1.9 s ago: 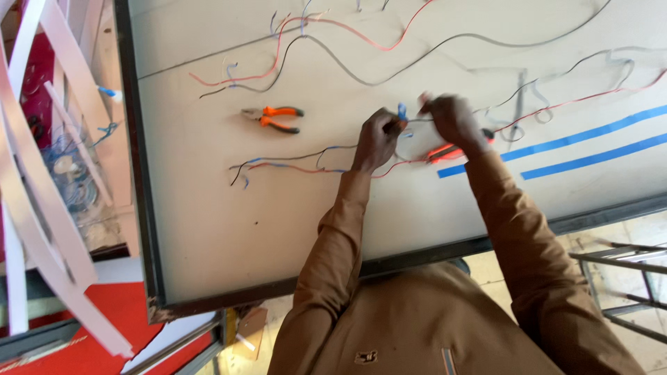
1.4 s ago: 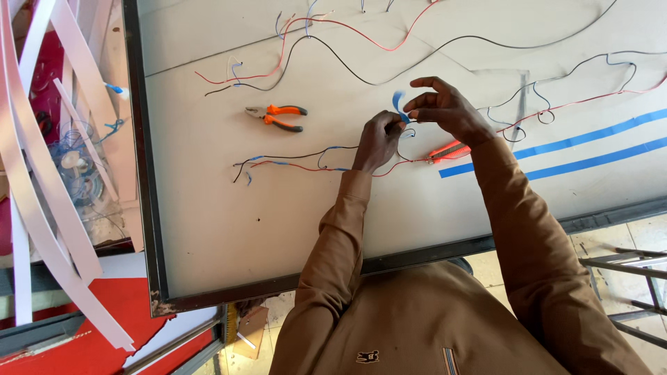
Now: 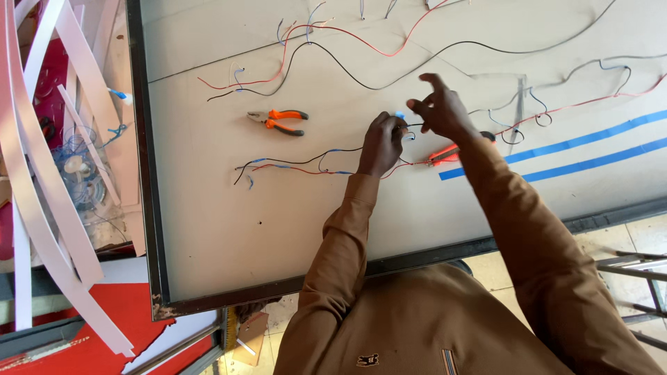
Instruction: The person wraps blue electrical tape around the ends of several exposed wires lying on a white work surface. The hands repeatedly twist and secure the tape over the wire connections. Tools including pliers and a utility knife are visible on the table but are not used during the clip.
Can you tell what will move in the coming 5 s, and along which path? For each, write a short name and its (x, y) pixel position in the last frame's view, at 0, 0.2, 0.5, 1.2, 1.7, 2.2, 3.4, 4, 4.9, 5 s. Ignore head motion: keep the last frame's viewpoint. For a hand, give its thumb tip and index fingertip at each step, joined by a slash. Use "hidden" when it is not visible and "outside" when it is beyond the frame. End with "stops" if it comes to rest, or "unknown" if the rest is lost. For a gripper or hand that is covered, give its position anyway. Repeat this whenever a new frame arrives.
red and black wire harness: (406, 126) (408, 128) (407, 133) (409, 129) (411, 134) (412, 135) (415, 134) (414, 140) (411, 136) (409, 136)
piece of blue tape: (399, 116) (410, 132) (409, 136) (415, 115) (419, 117) (417, 140) (422, 125) (415, 149) (417, 129) (415, 126)
left hand: (405, 130)/(404, 130) (408, 132)/(407, 132) (404, 132)/(410, 132) (410, 137)/(409, 133) (410, 134)/(412, 135) (410, 141)/(410, 138) (416, 141)/(417, 135) (414, 138)/(413, 151) (410, 141)/(412, 143) (404, 142)/(409, 143)
right hand: (411, 103)/(419, 80) (421, 126)/(415, 88) (413, 127)/(405, 114) (411, 119)/(410, 116) (421, 121)/(412, 112) (429, 139)/(415, 111) (414, 131)/(417, 114) (438, 154)/(429, 134) (415, 131)/(415, 131) (414, 133)/(414, 134)

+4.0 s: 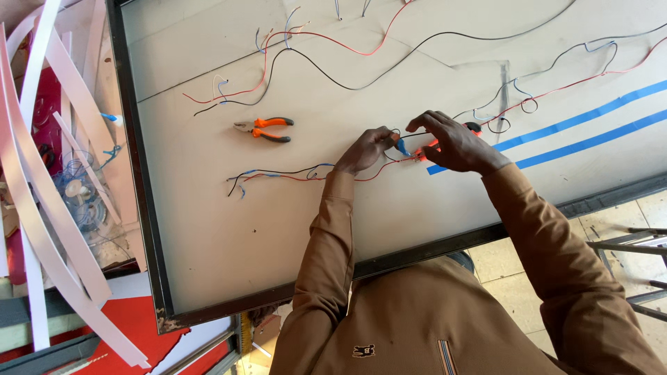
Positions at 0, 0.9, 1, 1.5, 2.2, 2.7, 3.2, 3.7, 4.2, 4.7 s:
piece of blue tape: (401, 146) (402, 126) (400, 122) (413, 124) (406, 135) (405, 134) (411, 136) (411, 134) (414, 126) (408, 129)
left hand: (399, 135)/(400, 147) (396, 137)/(399, 139) (390, 139)/(396, 139) (402, 134)/(405, 129) (391, 128)/(399, 137) (402, 134)/(402, 132) (404, 142)/(411, 136) (404, 133)/(409, 136) (402, 125)/(407, 127) (400, 122)/(403, 125)
right hand: (424, 149)/(413, 129) (400, 128)/(400, 127) (399, 129)/(400, 131) (408, 133)/(410, 104) (411, 140)/(412, 124) (408, 132)/(411, 130) (418, 127)/(416, 132) (416, 128)/(416, 134) (425, 115)/(421, 109) (416, 132)/(412, 111)

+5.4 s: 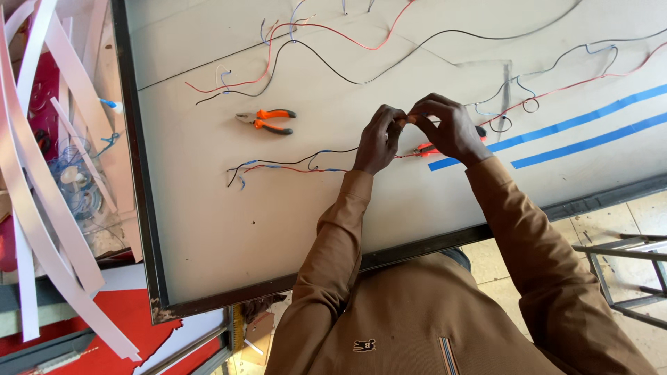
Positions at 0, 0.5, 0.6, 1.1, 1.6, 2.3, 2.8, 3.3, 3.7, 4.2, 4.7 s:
piece of blue tape: (407, 119) (406, 112) (406, 114) (407, 142) (412, 132) (396, 125) (401, 131) (399, 120) (396, 124) (396, 131) (400, 133)
left hand: (401, 118)/(407, 119) (404, 125)/(406, 119) (403, 124)/(406, 122) (403, 134)/(405, 135) (403, 130)/(407, 131) (394, 128)/(391, 112) (395, 125)/(405, 117) (397, 111)/(393, 122) (395, 123)/(400, 130) (392, 126)/(392, 115) (390, 130)/(399, 123)
right hand: (409, 116)/(409, 116) (405, 96)/(407, 102) (405, 99)/(407, 105) (422, 131)/(406, 112) (424, 129)/(412, 109) (407, 127)/(405, 125) (414, 123)/(406, 129) (404, 121)/(401, 122) (402, 128)/(402, 126) (403, 133)/(407, 136) (411, 132)/(404, 134)

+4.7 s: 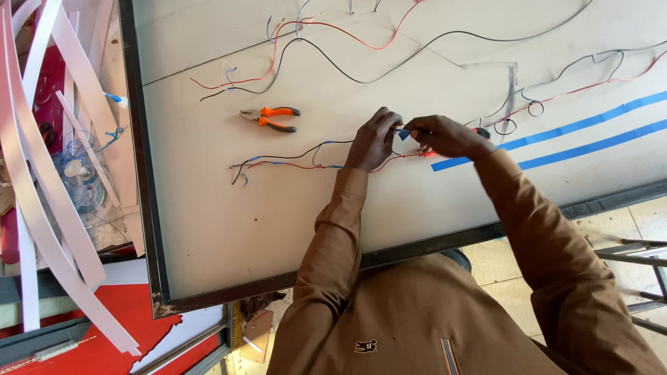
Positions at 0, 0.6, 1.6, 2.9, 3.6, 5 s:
piece of blue tape: (403, 133) (406, 130) (403, 126) (399, 120) stops
left hand: (393, 130)/(402, 123) (412, 121)/(405, 131) (400, 128)/(405, 121) (435, 153)/(438, 148) (428, 145)/(429, 143) (431, 156)/(432, 152)
right hand: (414, 132)/(407, 135) (411, 131)/(406, 131) (411, 124)/(412, 126) (499, 149)/(496, 145) (492, 151)/(493, 152) (494, 153)/(493, 146)

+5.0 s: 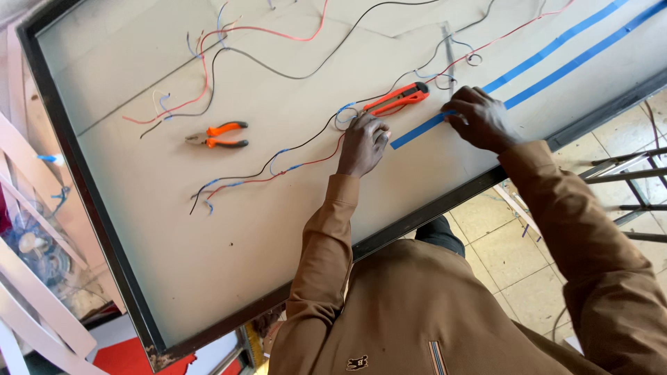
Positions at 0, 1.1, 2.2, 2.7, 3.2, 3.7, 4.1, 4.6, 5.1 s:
red and black wire harness: (354, 106) (354, 106) (354, 106) (354, 106) (354, 110) (354, 105) (354, 105) (359, 123) (352, 117)
piece of blue tape: (417, 131) (417, 131) (396, 146) (397, 146) (397, 145) (398, 145) (374, 139) (374, 109) (373, 142)
left hand: (388, 134)/(389, 130) (374, 133)/(381, 130) (377, 127)/(382, 127) (377, 129)/(382, 128) (354, 118)/(359, 114) (387, 126)/(391, 110) (373, 128)/(374, 130) (362, 123)/(360, 121) (350, 118)/(350, 117)
right hand: (448, 116)/(445, 110) (395, 141)/(394, 144) (392, 141)/(388, 140) (393, 143)/(387, 140) (466, 93)/(464, 96) (386, 124)/(374, 92) (374, 126)/(355, 108) (376, 112)/(374, 115) (368, 130)/(364, 131)

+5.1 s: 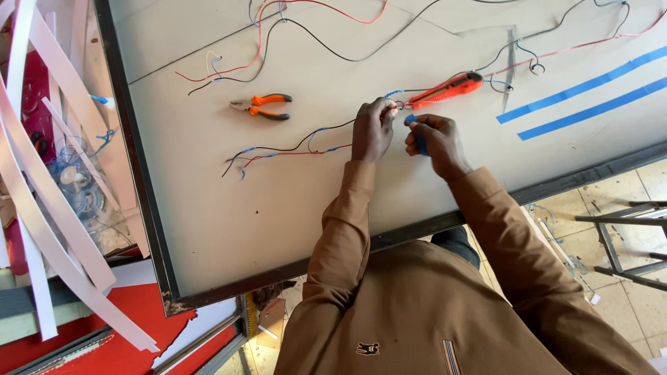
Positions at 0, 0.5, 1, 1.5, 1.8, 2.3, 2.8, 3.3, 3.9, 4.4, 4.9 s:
red and black wire harness: (396, 107) (394, 111) (396, 109) (396, 109) (398, 109) (398, 117) (400, 121) (401, 112) (400, 130) (401, 123) (398, 114)
piece of blue tape: (417, 134) (405, 132) (404, 131) (405, 133) (418, 123) (397, 103) (400, 108) (397, 96) (399, 111) (402, 138) (403, 111)
left hand: (395, 109)/(395, 108) (393, 112)/(395, 100) (393, 112)/(400, 101) (391, 110)/(400, 108) (400, 113)/(404, 117) (403, 114)/(401, 126) (405, 126)/(403, 129) (402, 117)/(405, 110) (401, 134)/(403, 135) (398, 127)/(406, 128) (396, 122)/(396, 129)
right hand: (410, 123)/(406, 124) (399, 114)/(400, 114) (398, 115)/(399, 112) (398, 116)/(394, 125) (405, 97)/(402, 108) (418, 89)/(417, 109) (401, 107)/(401, 109) (402, 101)/(402, 98) (420, 136)/(404, 102) (410, 117)/(407, 104) (412, 106)/(409, 113)

